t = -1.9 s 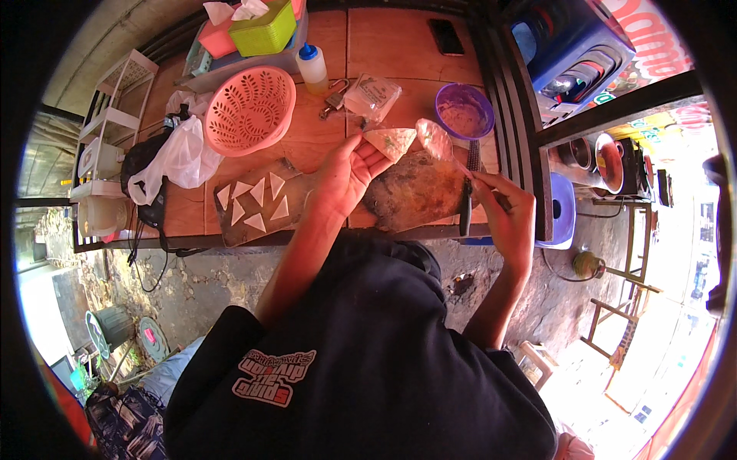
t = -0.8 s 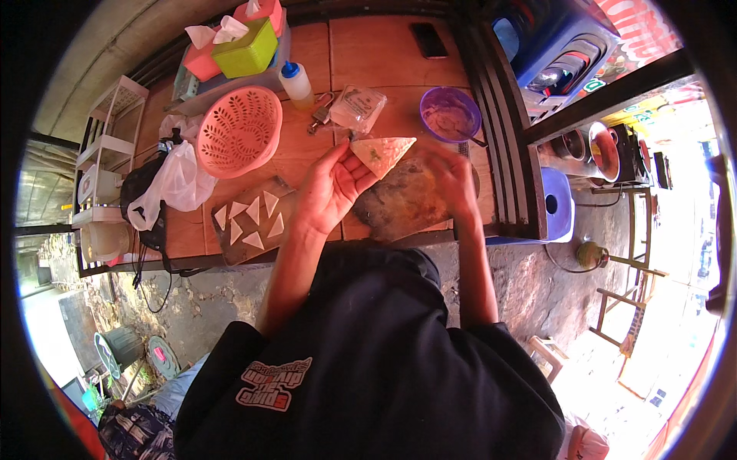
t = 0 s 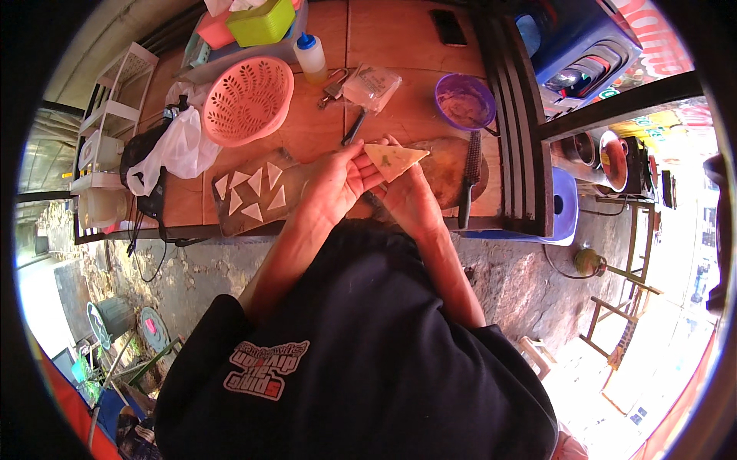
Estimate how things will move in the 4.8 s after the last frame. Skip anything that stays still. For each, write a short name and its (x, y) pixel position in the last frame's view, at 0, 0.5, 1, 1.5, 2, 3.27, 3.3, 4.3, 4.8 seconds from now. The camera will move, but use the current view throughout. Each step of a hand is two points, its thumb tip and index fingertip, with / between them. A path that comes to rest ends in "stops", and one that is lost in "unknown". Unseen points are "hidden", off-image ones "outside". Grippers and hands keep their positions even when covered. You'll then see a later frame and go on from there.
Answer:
triangular dumpling wrapper: (394, 160) (392, 163) (390, 165) (391, 165) (393, 161) (425, 162) (426, 163) (440, 170) (430, 171)
left hand: (357, 138)/(377, 141) (357, 142)/(379, 145) (365, 144)/(387, 145) (371, 146)/(395, 149) (377, 154)/(397, 152) (420, 185)/(424, 152) (423, 187)/(423, 154) (410, 187)/(408, 171) (415, 186)/(412, 169)
right hand: (416, 158)/(386, 137) (423, 156)/(384, 142) (410, 154)/(374, 148) (402, 159)/(377, 151) (400, 162)/(383, 152) (432, 178)/(435, 163) (436, 178)/(439, 164) (430, 182)/(430, 172) (439, 176)/(436, 166)

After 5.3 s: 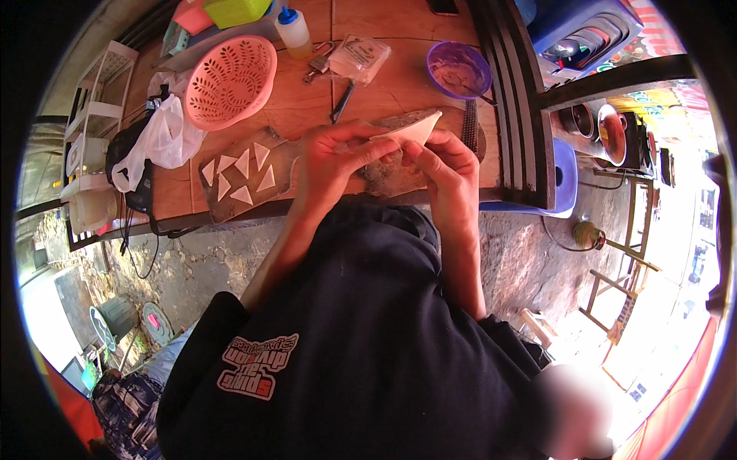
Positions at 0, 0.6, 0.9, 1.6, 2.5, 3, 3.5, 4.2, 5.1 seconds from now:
triangular dumpling wrapper: (415, 131) (381, 115) (243, 156) (240, 178) stops
clear plastic pack of wrappers: (358, 59) (358, 59) (358, 59) (358, 59) (358, 59) (358, 59) (358, 56) (339, 111) (306, 134)
left hand: (388, 144)/(392, 135) (353, 125)/(357, 119) (234, 159)/(237, 164) (233, 171)/(227, 178) (297, 126)/(306, 124) (355, 100)/(352, 76) (345, 101)/(346, 102) (324, 89)/(353, 83) (252, 106)/(304, 87)
right hand: (415, 149)/(410, 135) (404, 149)/(398, 135) (403, 154)/(400, 151) (396, 158)/(396, 158) (372, 149)/(369, 122) (366, 136)/(354, 120) (348, 65)/(361, 48) (371, 93)/(371, 88) (325, 147)/(328, 129)

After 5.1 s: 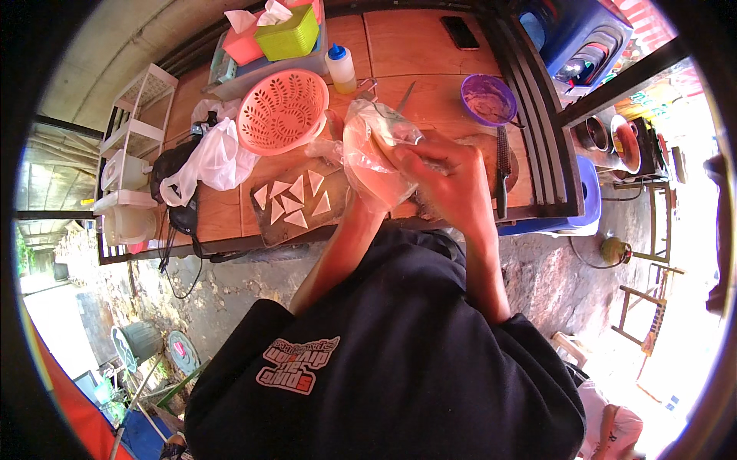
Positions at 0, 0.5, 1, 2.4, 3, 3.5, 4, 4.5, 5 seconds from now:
clear plastic pack of wrappers: (378, 154) (373, 158) (382, 137) (405, 55) stops
square dumpling wrapper: (383, 147) (442, 125) (477, 201) (450, 174) (454, 182) stops
large knife with dotted blade: (503, 169) (503, 169) (503, 169) (502, 165) (501, 182) (465, 208) (466, 212) (477, 209) (469, 211)
left hand: (323, 128)/(373, 112) (372, 143)/(392, 129) (357, 112)/(383, 115) (432, 174)/(426, 161) (450, 183)/(447, 153) (446, 197)/(437, 152) (443, 198)/(431, 151) unknown
right hand: (403, 162)/(402, 147) (486, 135)/(486, 131) (503, 195)/(496, 199) (496, 186)/(505, 178) (495, 217)/(500, 219) (478, 242)/(483, 245) (480, 245)/(485, 246) (490, 242)/(495, 243) (484, 240)/(490, 240)

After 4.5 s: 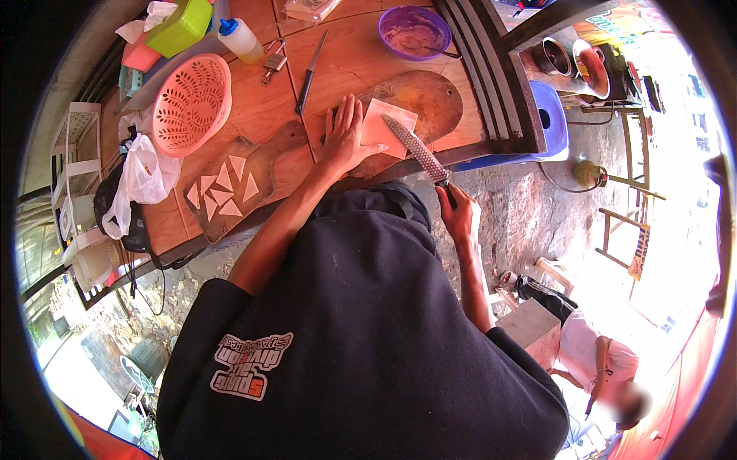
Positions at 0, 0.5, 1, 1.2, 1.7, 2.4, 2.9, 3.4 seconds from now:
large knife with dotted blade: (420, 153) (412, 157) (404, 153) (435, 141) (432, 130) (432, 131) (431, 135) (426, 146)
right hand: (440, 189)/(446, 188) (432, 188)/(439, 186) (431, 186)/(438, 185) (445, 177)/(451, 180) (440, 164)/(447, 166) (447, 161)/(447, 156) (451, 154)/(451, 155) (448, 162)/(450, 165)

